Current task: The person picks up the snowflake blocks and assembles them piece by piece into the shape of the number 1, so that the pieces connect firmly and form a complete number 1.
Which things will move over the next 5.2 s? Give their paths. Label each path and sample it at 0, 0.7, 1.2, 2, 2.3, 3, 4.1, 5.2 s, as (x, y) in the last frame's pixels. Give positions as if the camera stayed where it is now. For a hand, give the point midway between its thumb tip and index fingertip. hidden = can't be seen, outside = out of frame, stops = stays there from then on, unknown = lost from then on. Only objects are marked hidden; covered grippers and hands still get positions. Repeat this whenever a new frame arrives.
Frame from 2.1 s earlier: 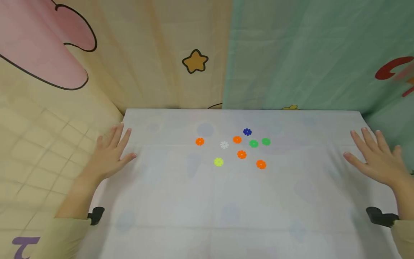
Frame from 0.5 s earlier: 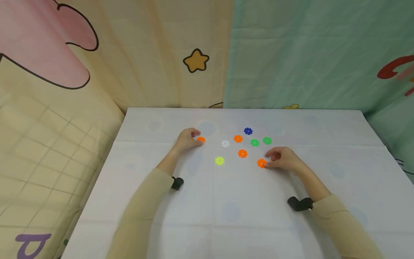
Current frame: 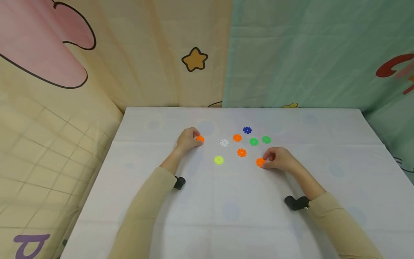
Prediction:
orange snowflake block: (200, 139) (202, 139) (209, 139) (223, 154) (226, 158) (227, 161) (226, 165) (221, 172)
orange snowflake block: (261, 163) (254, 164) (248, 162) (240, 153) (237, 153) (234, 155) (232, 158) (224, 163)
left hand: (199, 140) (200, 138) (206, 138) (222, 153) (225, 157) (226, 159) (226, 162) (224, 162)
right hand: (263, 164) (257, 165) (252, 161) (242, 152) (238, 152) (236, 155) (233, 158) (249, 144)

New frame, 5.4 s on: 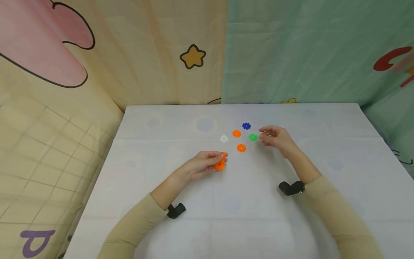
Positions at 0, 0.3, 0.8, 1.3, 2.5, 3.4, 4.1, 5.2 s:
green snowflake block: (265, 135) (265, 135) (265, 135) (265, 134) (254, 136) (233, 147) (230, 151) (230, 153)
right hand: (259, 133) (267, 129) (267, 132) (264, 134) (252, 135) (231, 145) (228, 149) (230, 151)

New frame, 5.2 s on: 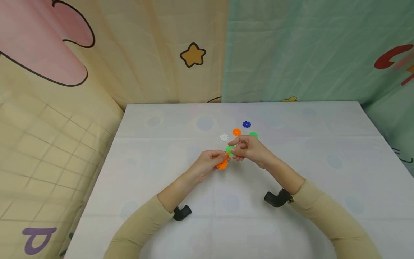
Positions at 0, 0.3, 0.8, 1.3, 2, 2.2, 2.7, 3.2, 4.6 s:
right hand: (230, 149) (230, 150) (230, 149) (228, 152) (229, 151) (233, 149) (250, 135) (255, 133) (248, 136)

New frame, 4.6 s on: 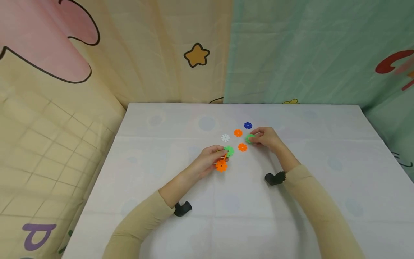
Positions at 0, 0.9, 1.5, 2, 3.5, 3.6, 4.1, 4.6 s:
orange snowflake block: (221, 166) (222, 166) (222, 167) (221, 170) (219, 168) (221, 171) (224, 175) (223, 175)
orange snowflake block: (225, 158) (226, 159) (225, 160) (224, 163) (224, 162) (225, 164) stops
green snowflake block: (250, 138) (235, 142) (234, 144) (231, 147) (233, 148) (234, 148) (232, 151) (230, 149)
right hand: (250, 137) (236, 140) (234, 143) (231, 147) (234, 147) (234, 148) (231, 150) (236, 144)

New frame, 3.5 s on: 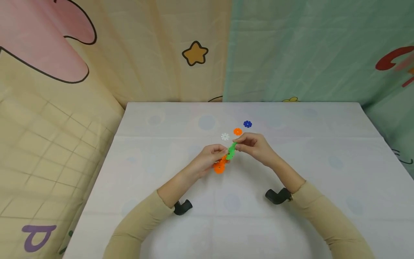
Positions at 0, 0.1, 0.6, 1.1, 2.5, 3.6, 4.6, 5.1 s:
orange snowflake block: (242, 146) (242, 146) (242, 146) hidden (241, 144) (233, 137) (230, 143) (229, 141)
right hand: (234, 146) (234, 147) (231, 149) (235, 143) (241, 145) (231, 136) stops

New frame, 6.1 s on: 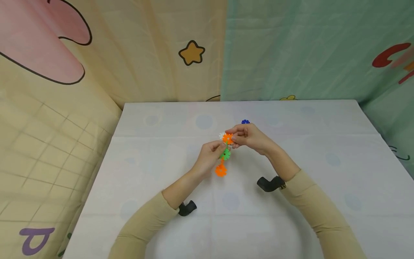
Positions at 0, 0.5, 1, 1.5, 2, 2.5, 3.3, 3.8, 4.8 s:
right hand: (228, 136) (227, 140) (227, 138) (227, 138) (232, 136) (247, 125) (248, 121) (245, 122) (243, 122)

